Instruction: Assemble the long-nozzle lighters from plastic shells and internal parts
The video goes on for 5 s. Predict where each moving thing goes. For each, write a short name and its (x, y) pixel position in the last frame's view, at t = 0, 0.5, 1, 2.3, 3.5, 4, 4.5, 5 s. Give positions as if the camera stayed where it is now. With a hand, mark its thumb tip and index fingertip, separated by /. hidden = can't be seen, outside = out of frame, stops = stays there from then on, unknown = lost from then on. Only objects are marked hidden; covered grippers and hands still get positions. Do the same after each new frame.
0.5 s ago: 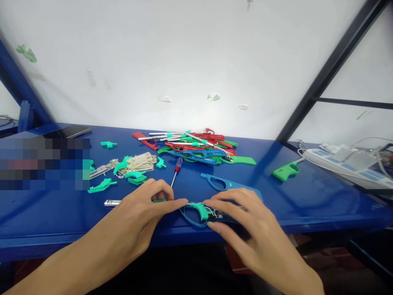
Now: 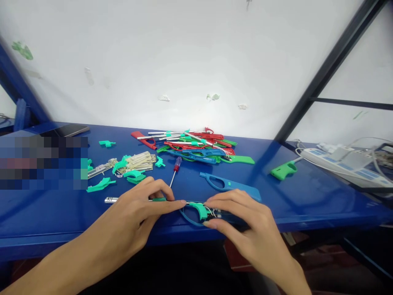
blue plastic shell cover: (229, 185) (229, 185) (230, 185) (212, 207) (213, 208) (215, 209) (212, 209) (209, 214)
left hand: (163, 201)/(190, 209) (166, 200)/(187, 206) (172, 201)/(185, 198) (169, 206)/(182, 192) (173, 207)/(185, 205) (173, 207)/(184, 206) (160, 211)/(189, 195) (172, 209)/(188, 205)
right hand: (206, 220)/(205, 209) (228, 206)/(227, 215) (241, 192)/(238, 185) (226, 210)/(221, 206) (228, 215)/(214, 202) (229, 212)/(220, 205) (219, 215)/(212, 204) (217, 219)/(208, 209)

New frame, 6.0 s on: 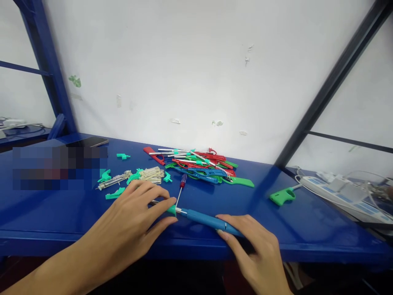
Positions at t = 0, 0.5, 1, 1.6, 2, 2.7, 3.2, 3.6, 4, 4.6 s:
blue long-nozzle lighter body: (190, 215) (192, 217) (191, 229) (191, 232) (190, 230) (185, 228) (182, 223) stops
blue plastic shell cover: (218, 224) (220, 226) (219, 235) (219, 239) (217, 237) (210, 223) (211, 220) stops
left hand: (173, 211)/(178, 208) (177, 214)/(184, 212) (174, 224)/(187, 228) (174, 227)/(188, 223) (169, 228)/(190, 225) (178, 233)/(181, 230) (137, 179)/(144, 183) (122, 182)/(125, 184) (122, 177)/(121, 185) (109, 143)/(102, 157)
right hand: (222, 228)/(217, 221) (224, 233)/(220, 226) (224, 243)/(219, 232) (221, 248)/(217, 236) (221, 243)/(215, 234) (221, 233)/(209, 209) (225, 229)/(219, 204) (229, 227)/(221, 209) (232, 223)/(224, 204) (188, 184)/(183, 187)

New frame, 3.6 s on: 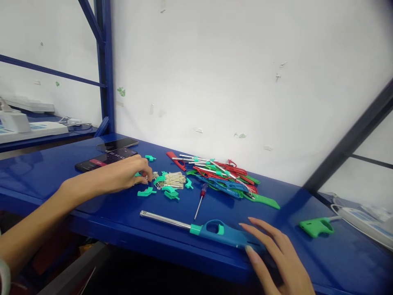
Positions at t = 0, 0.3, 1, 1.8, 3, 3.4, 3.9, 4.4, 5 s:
small red-handled screwdriver: (202, 195) (202, 195) (204, 197) (337, 176) (312, 200) (318, 206) (319, 209) (309, 225) (331, 222)
tiny screw: hidden hidden hidden hidden (245, 196) (257, 203) (255, 209) hidden hidden
left hand: (150, 180)/(152, 183) (151, 176)/(148, 184) (149, 146)/(141, 156) (250, 183)/(243, 190) (240, 198)/(253, 190) (246, 203)/(258, 202) (248, 209)/(264, 209) (243, 217)/(271, 210) (257, 225)/(280, 217)
right hand: (252, 248)/(244, 226) (256, 244)/(249, 221) (209, 192)/(204, 195) (357, 167)/(333, 173) (326, 178)/(306, 199) (328, 179)/(310, 203) (328, 179)/(316, 206) (302, 199)/(306, 223) (299, 204)/(302, 210)

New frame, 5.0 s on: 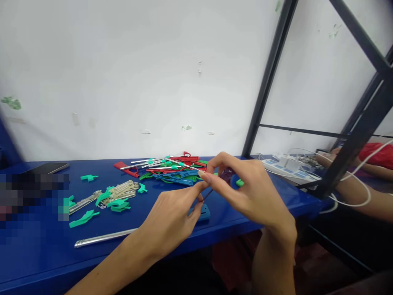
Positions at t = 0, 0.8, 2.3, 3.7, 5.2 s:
blue long-nozzle lighter body: (130, 233) (152, 229) (135, 226) stops
blue plastic shell cover: (204, 213) (204, 214) (190, 208) stops
small red-handled screwdriver: (220, 180) (214, 185) (191, 180) stops
left hand: (198, 201)/(210, 188) (202, 206)/(212, 189) (188, 212)/(192, 203) stops
right hand: (202, 176)/(209, 179) (202, 171)/(205, 179) (178, 171)/(173, 169) (187, 169)/(185, 171) (181, 174)/(184, 168)

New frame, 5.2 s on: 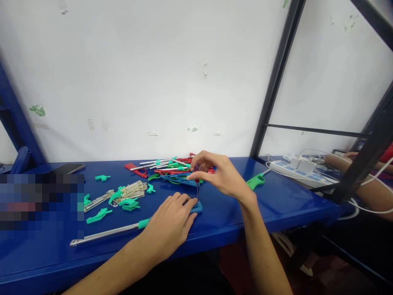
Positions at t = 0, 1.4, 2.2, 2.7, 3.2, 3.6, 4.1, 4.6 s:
right hand: (188, 174)/(190, 169) (197, 169)/(195, 165) (196, 169)/(197, 166) (198, 172)/(193, 168) (200, 162)/(198, 167) (197, 167)/(202, 170) (194, 162)/(211, 168) (201, 166)/(189, 165)

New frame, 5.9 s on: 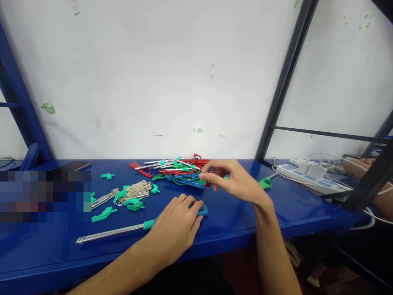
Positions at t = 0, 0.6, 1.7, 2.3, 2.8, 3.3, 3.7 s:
right hand: (198, 176)/(202, 181) (204, 166)/(197, 170) (200, 174)/(206, 175) (203, 176)/(208, 176) (206, 172)/(201, 174) (200, 175)/(201, 175) (201, 174)/(205, 178)

